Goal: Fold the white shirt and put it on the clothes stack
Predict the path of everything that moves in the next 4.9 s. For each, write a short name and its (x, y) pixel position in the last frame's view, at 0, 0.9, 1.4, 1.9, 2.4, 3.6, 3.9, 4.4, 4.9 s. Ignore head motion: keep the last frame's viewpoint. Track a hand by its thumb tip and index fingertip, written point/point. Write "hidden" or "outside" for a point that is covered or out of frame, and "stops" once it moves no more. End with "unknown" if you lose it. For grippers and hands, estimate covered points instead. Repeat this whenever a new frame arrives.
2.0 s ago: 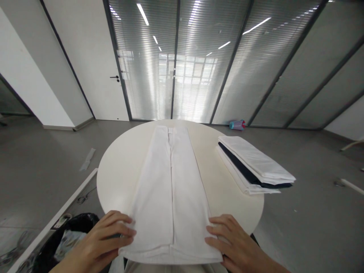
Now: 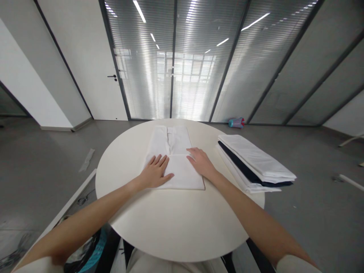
left hand: (173, 175)/(169, 159) (172, 174)/(169, 159) (173, 174)/(170, 159) (172, 174)/(169, 159) (172, 174)/(170, 158) (165, 176)/(170, 161) (161, 174)/(165, 162) (180, 218)/(194, 211) (180, 237)/(181, 238)
right hand: (186, 156)/(184, 152) (218, 132)/(215, 134) (193, 149)/(187, 145) (195, 147)/(192, 147) (195, 149)/(193, 147) (182, 173)/(178, 162) (187, 166)/(184, 158) (186, 168)/(184, 159) unknown

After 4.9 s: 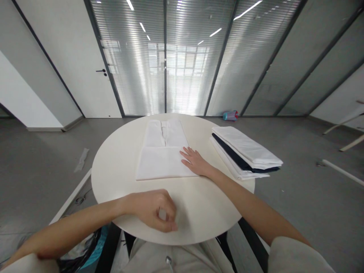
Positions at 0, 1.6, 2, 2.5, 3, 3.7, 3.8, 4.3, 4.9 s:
white shirt: (165, 151) (168, 171) (168, 168) (169, 169) stops
left hand: (177, 222)/(179, 223) (155, 122)/(152, 121) (149, 129)/(149, 128) (145, 152)/(150, 151) (145, 158)/(149, 157) (166, 150)/(166, 140) (166, 152)/(164, 140) (164, 163)/(168, 148) (142, 201)/(147, 198)

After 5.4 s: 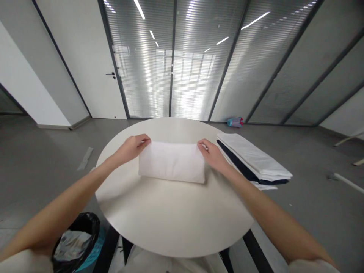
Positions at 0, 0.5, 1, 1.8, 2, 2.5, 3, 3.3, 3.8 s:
white shirt: (172, 162) (173, 162) (173, 161) (173, 161) (173, 161) (173, 161) (175, 162) (178, 171) (262, 129)
left hand: (149, 143)/(150, 146) (163, 146)/(162, 144) (170, 151)/(169, 148) (170, 155)/(171, 148) (171, 154)/(174, 150) (169, 152)/(170, 146) (167, 172)/(172, 161) (163, 173)/(171, 175) (240, 124)/(244, 128)
right hand: (199, 147)/(196, 149) (186, 148)/(185, 147) (170, 158)/(173, 149) (178, 151)/(180, 145) (167, 156)/(169, 146) (180, 163)/(185, 151) (179, 151)/(182, 150) (187, 160)/(189, 159) (273, 124)/(273, 129)

